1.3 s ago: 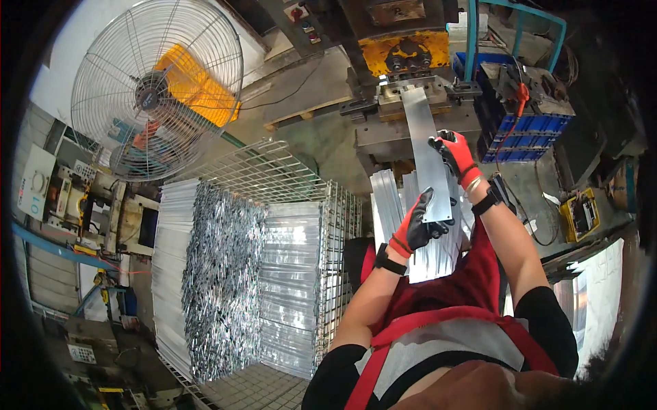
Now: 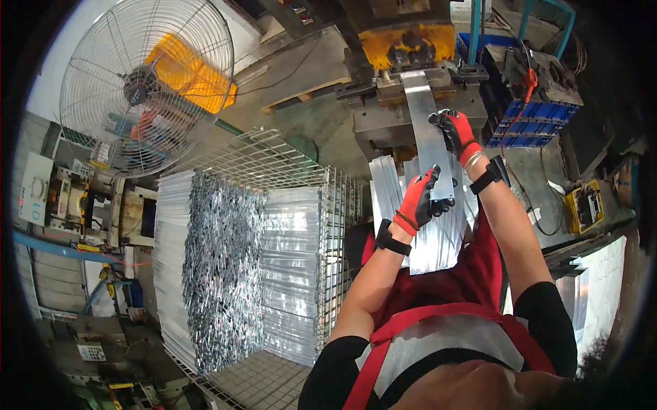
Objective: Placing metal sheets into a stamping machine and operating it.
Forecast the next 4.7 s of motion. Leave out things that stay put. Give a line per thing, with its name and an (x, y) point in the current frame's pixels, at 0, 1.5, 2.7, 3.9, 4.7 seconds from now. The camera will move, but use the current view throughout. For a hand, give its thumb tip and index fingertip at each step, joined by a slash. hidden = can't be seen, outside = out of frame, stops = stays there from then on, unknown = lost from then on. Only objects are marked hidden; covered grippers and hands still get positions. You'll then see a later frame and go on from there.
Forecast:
long silver metal sheet: (428, 136) (383, 201) hidden hidden hidden
long silver metal sheet: hidden (464, 206) (468, 207) (446, 156) (426, 132)
left hand: (432, 168)/(446, 175) (394, 235)/(380, 233) (435, 241)/(435, 235) (448, 200)/(465, 213) (442, 188)/(445, 174)
right hand: (436, 117)/(433, 120) (448, 218)/(462, 199) (480, 218)/(474, 218) (452, 154)/(459, 166) (435, 125)/(430, 125)

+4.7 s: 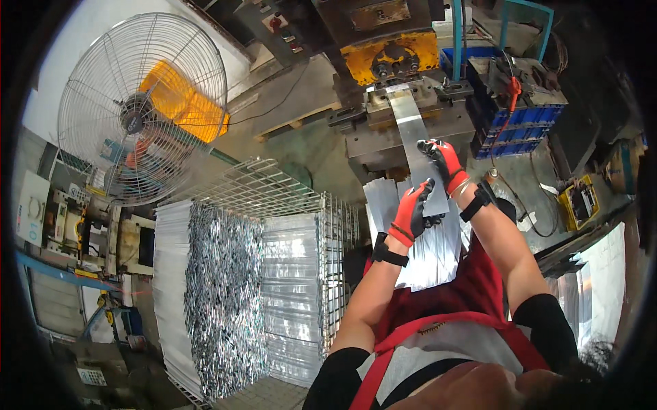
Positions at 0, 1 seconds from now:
left hand: (437, 205)/(438, 191) (427, 182)/(437, 191)

